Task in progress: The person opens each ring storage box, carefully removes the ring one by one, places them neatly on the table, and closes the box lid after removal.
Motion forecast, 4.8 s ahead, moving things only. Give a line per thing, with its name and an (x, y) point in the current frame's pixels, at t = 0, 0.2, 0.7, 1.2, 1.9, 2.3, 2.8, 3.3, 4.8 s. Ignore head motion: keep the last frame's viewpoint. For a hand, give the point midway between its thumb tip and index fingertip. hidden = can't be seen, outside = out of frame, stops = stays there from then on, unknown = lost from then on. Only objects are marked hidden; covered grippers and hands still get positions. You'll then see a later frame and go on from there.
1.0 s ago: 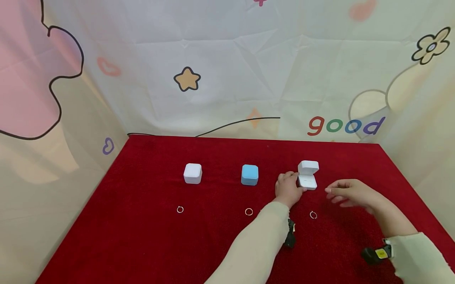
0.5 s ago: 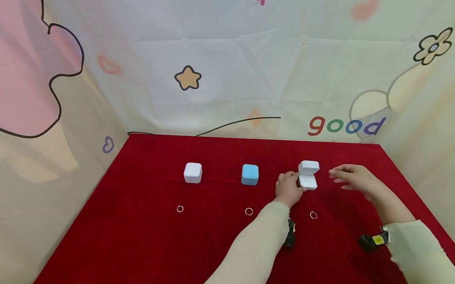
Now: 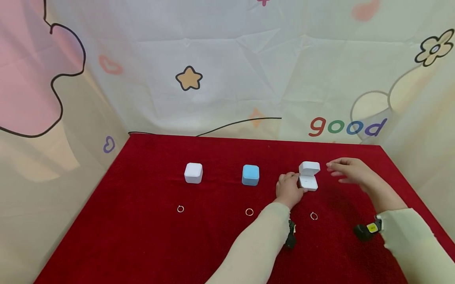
right hand: (324, 163) (322, 161) (317, 159) (312, 158) (308, 163) (308, 164) (308, 165) (308, 166) (307, 171)

